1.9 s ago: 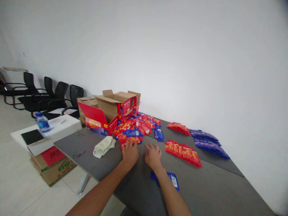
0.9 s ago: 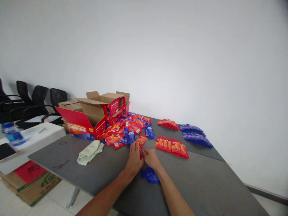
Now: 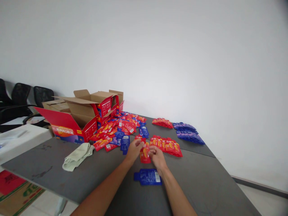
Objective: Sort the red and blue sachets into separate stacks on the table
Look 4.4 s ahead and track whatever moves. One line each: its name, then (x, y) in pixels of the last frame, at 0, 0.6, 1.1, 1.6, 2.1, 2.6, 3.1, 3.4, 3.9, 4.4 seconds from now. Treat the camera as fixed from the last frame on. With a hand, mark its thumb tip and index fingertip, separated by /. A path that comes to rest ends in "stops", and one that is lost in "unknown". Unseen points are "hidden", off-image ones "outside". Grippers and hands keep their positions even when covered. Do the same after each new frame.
red sachet: (145, 154) (148, 160) (147, 161) (147, 161) (149, 158) (154, 148) (163, 142) (166, 145) (165, 145) hidden
left hand: (143, 143)/(142, 141) (151, 145)/(147, 149) (149, 142)/(145, 147) (149, 141)/(144, 148) (149, 142)/(147, 148) (154, 152)/(153, 149) (160, 146)/(161, 140) (163, 147)/(166, 144) (164, 148)/(167, 146) (150, 145)/(151, 141)
right hand: (148, 153)/(149, 149) (152, 148)/(150, 151) (150, 148)/(149, 152) (150, 148)/(149, 151) (153, 147)/(150, 151) (155, 150)/(153, 154) (172, 152)/(173, 145) (173, 152)/(172, 147) (173, 153)/(172, 147) (166, 150)/(167, 143)

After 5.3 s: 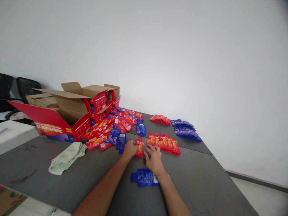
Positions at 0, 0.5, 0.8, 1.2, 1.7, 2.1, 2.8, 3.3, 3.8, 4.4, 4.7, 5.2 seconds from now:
red sachet: (140, 148) (146, 141) (148, 142) (149, 143) (156, 140) (160, 140) (159, 142) (158, 142) hidden hidden hidden hidden
red sachet: (94, 143) (94, 143) (94, 143) (94, 143) (94, 143) (94, 143) (94, 143) (94, 143) (94, 143) (93, 143) (95, 142) (104, 141)
left hand: (138, 148)/(137, 146) (148, 151)/(148, 150) (149, 149)/(148, 150) (147, 143)/(145, 149) (152, 144)/(151, 141) (156, 141)/(158, 138) (155, 143)/(157, 141) (152, 145)/(156, 139) (143, 147)/(146, 140) (106, 144)/(108, 137) (99, 144)/(96, 138) (100, 140)/(101, 142)
right hand: (146, 153)/(145, 149) (148, 149)/(148, 147) (150, 148)/(150, 153) (151, 148)/(151, 153) (160, 146)/(159, 145) (164, 149)/(165, 143) (165, 149)/(164, 144) (164, 149)/(164, 143) (153, 147)/(152, 141) (112, 145)/(110, 143) (105, 146)/(103, 145) (106, 145)/(104, 147)

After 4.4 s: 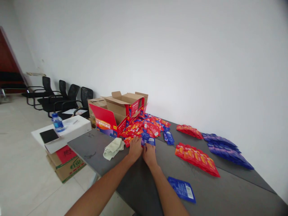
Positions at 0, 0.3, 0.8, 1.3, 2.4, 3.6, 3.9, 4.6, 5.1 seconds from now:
red sachet: (129, 142) (130, 141) (138, 142) (161, 146) (188, 153) (190, 153) hidden hidden hidden
red sachet: (139, 147) (139, 147) (139, 147) (139, 147) (139, 147) (139, 147) (139, 147) (139, 146) (145, 144)
left hand: (141, 145)/(142, 139) (135, 143)/(132, 138) (136, 140)/(137, 141) (164, 152)/(163, 149) (185, 154)/(188, 153) (189, 156)/(189, 150) (180, 154)/(179, 147) (141, 150)/(141, 145) (139, 145)/(141, 145)
right hand: (146, 146)/(144, 144) (140, 146)/(137, 145) (142, 145)/(139, 146) (167, 150)/(164, 153) (195, 162)/(194, 155) (195, 161)/(194, 154) (186, 159)/(185, 151) (152, 156)/(149, 149) (152, 159)/(150, 150)

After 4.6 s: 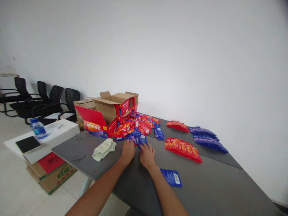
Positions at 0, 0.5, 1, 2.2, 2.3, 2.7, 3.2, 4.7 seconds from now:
red sachet: (131, 144) (136, 141) (146, 139) (172, 153) (176, 153) (188, 149) (189, 150) hidden
left hand: (132, 148)/(133, 143) (130, 142)/(132, 142) (145, 145)/(144, 145) (171, 140)/(170, 145) (174, 141)/(173, 144) (188, 157)/(190, 150) (189, 153)/(191, 151) (135, 136)/(136, 134)
right hand: (143, 152)/(140, 145) (143, 155)/(141, 146) (150, 146)/(148, 147) (179, 158)/(177, 158) (184, 156)/(182, 155) (197, 153)/(195, 151) (196, 157)/(194, 151) (141, 139)/(139, 134)

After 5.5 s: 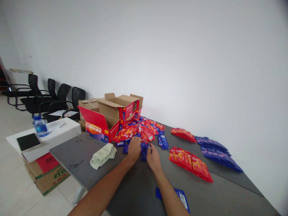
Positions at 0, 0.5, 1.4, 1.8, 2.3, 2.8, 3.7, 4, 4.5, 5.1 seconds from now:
red sachet: (150, 146) (165, 154) (185, 156) (192, 157) (190, 158) hidden hidden hidden hidden hidden
red sachet: hidden hidden hidden hidden hidden hidden (149, 136) (149, 134) (154, 138) (165, 158)
left hand: (140, 142)/(142, 143) (158, 148)/(158, 146) (184, 166)/(183, 153) (192, 165)/(192, 158) (192, 168)/(191, 159) (184, 166)/(184, 158) (148, 143)/(149, 140) (148, 142)/(149, 139) (150, 141)/(150, 140) (166, 147)/(164, 150)
right hand: (150, 148)/(149, 144) (169, 157)/(167, 153) (191, 165)/(190, 161) (198, 169)/(196, 162) (195, 170)/(194, 163) (188, 167)/(187, 158) (152, 144)/(152, 140) (150, 141)/(151, 136) (159, 142)/(157, 141) (170, 164)/(167, 166)

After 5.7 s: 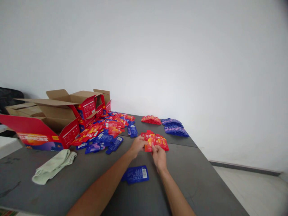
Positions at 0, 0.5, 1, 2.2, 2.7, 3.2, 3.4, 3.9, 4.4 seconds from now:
red sachet: (149, 143) (156, 139) (156, 140) hidden hidden hidden hidden hidden hidden
row of overlapping red sachets: (156, 141) (156, 141) (156, 141) (152, 138) (152, 134) (151, 128) (152, 127) stops
left hand: (148, 141)/(146, 140) (153, 138)/(156, 138) (153, 140)/(154, 138) (150, 146)/(151, 138) unknown
right hand: (153, 145)/(151, 150) (158, 145)/(159, 140) (157, 147)/(159, 141) (156, 146)/(157, 139) (155, 141)/(157, 135) (154, 134)/(156, 129) (154, 132)/(155, 127) stops

